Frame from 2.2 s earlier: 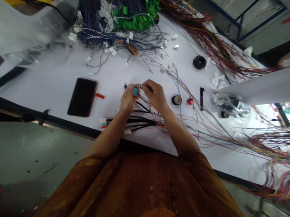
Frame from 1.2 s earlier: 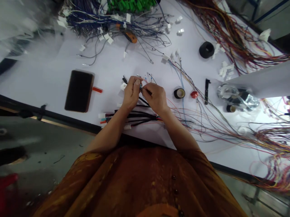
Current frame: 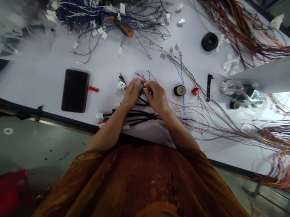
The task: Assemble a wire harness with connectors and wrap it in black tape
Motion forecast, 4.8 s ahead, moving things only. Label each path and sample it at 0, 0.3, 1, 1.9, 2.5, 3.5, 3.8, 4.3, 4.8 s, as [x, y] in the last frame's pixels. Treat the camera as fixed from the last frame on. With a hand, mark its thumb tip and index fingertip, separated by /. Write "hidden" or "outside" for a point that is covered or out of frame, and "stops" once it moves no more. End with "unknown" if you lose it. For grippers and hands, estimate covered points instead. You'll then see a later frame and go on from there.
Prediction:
teal connector with wire bundle: [142, 87] [142, 88] [130, 83] [125, 77] [124, 78] [125, 78] [128, 80] stops
small white connector with red wire: hidden hidden hidden hidden hidden hidden [106, 46] [113, 95] [120, 143]
left hand: [140, 79]/[145, 84] [141, 80]/[146, 85] [141, 80]/[131, 79] [128, 73]/[128, 70] [131, 71]/[126, 72] [132, 74]/[130, 67] [115, 44]/[115, 44] [134, 108]/[138, 100] [119, 148]/[125, 139]
right hand: [144, 88]/[145, 93] [146, 88]/[147, 93] [155, 97]/[151, 97] [188, 129]/[184, 125] [181, 121]/[179, 120] [173, 127]/[169, 124] [142, 124]/[141, 126] [148, 120]/[148, 122] [155, 131]/[154, 132]

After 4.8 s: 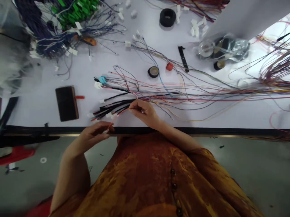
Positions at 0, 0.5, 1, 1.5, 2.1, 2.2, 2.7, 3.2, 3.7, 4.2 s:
small white connector with red wire: [107, 131] [92, 132] [126, 93] [123, 96] [123, 96] [123, 96] hidden hidden hidden hidden
left hand: [108, 136]/[111, 127] [91, 129]/[101, 131] [128, 94]/[130, 91] [128, 94]/[128, 95] stops
right hand: [130, 110]/[131, 112] [142, 103]/[141, 106] [140, 93]/[139, 93] [133, 85]/[133, 86] [139, 90]/[136, 88] [139, 90]/[137, 89] [137, 88]/[136, 92] [139, 91]/[139, 91] [131, 88]/[130, 92] [140, 90]/[139, 91]

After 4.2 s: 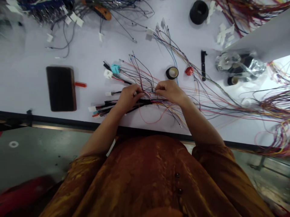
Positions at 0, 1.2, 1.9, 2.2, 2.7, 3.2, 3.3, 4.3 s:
small white connector with red wire: hidden hidden [136, 86] [130, 82] [125, 79] [128, 80] [129, 80] [109, 74]
left hand: [142, 94]/[140, 95] [147, 109]/[146, 107] [137, 80]/[140, 81] [133, 82]/[132, 78] [125, 77]/[127, 75] [127, 78]/[128, 75] [127, 79]/[129, 75] [108, 70]/[107, 66]
right hand: [155, 91]/[154, 91] [151, 82]/[149, 84] [154, 88]/[151, 90] [153, 70]/[148, 80] [141, 84]/[142, 89] [140, 85]/[141, 91] [140, 84]/[141, 91] [188, 101]/[185, 104]

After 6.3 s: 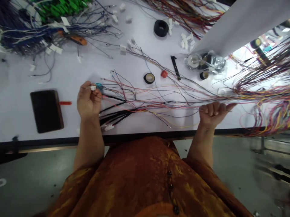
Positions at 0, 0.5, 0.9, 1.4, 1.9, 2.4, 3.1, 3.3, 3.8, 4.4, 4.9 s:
teal connector with wire bundle: [99, 87] [99, 87] [99, 87] [99, 87] hidden hidden [97, 84] [97, 80] [97, 78] [99, 82] [109, 75]
small white connector with red wire: [93, 88] [92, 89] [86, 88] [88, 88] [95, 89] [97, 90] [93, 77] [93, 72] [90, 71] [101, 74] [111, 67]
left hand: [88, 87]/[87, 84] [88, 83]/[88, 83] [80, 85]/[84, 83] [82, 85]/[85, 84] [90, 87]/[93, 84] [92, 88]/[96, 85] [97, 89]/[95, 83] [99, 86]/[95, 77] [105, 68]/[104, 79] [112, 81]/[108, 86] [122, 85]/[117, 93]
right hand: [226, 101]/[214, 114] [128, 78]/[124, 88] [89, 78]/[92, 81] [102, 87]/[106, 89] [102, 89]/[106, 93] [104, 89]/[108, 93] [112, 84]/[113, 89] [110, 82]/[111, 87] [109, 88]/[108, 89] [119, 96]/[122, 103] [116, 79]/[117, 78]

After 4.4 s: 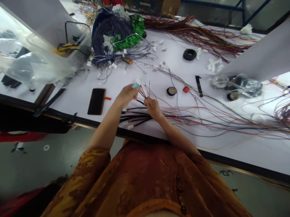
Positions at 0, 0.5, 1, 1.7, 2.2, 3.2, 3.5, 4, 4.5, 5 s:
teal connector with wire bundle: [135, 86] [143, 83] [143, 83] [141, 84] [139, 84] [137, 85] [133, 86] stops
small white connector with red wire: [138, 81] [146, 77] [144, 75] [141, 74] [140, 73] [135, 77] stops
left hand: [144, 86]/[140, 90] [149, 91]/[144, 97] [149, 90]/[143, 96] [148, 90]/[143, 96] [147, 90]/[142, 96] [145, 91]/[143, 94] [143, 92]/[140, 96] stops
right hand: [145, 99]/[145, 106] [147, 86]/[147, 86] [142, 78]/[141, 79] [138, 74]/[139, 78] [136, 72]/[139, 77] [144, 96]/[144, 102] [147, 93]/[147, 97] [160, 69]/[158, 70] [166, 71]/[169, 71] [175, 65]/[171, 67]

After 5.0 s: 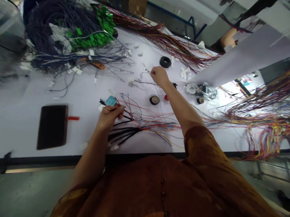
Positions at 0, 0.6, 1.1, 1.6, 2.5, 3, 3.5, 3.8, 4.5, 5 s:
teal connector with wire bundle: [111, 101] [111, 101] [112, 100] [111, 101] [112, 102] [113, 101] [110, 107] [98, 121] [107, 119] [106, 118]
small white connector with red wire: [111, 92] [111, 92] [111, 91] hidden hidden hidden [112, 97] [92, 112] [102, 110] [101, 108]
white connector with multicolored wires: [131, 81] [132, 82] [134, 59] [109, 95] [111, 97] [111, 96] [116, 102] [99, 113] [110, 113] [108, 111]
small black tape roll with tan core: [155, 100] [155, 100] [155, 100] [155, 100] [155, 100] [155, 100] [155, 100] [155, 100] [131, 118] [135, 122]
left hand: [125, 109]/[123, 111] [125, 108]/[123, 111] [126, 107]/[123, 112] [126, 105]/[124, 111] [127, 107]/[124, 112] [126, 106]/[123, 111] [125, 114]/[123, 115] [114, 122]/[112, 124] [122, 119]/[121, 123] [122, 119]/[120, 123]
right hand: [154, 74]/[151, 75] [148, 86]/[148, 85] [141, 73]/[140, 80] [121, 100]/[118, 103] [119, 99]/[117, 99] [120, 99]/[117, 99] [124, 116]/[125, 121] [136, 122]/[133, 118] [134, 112]/[134, 111] [132, 113]/[133, 116]

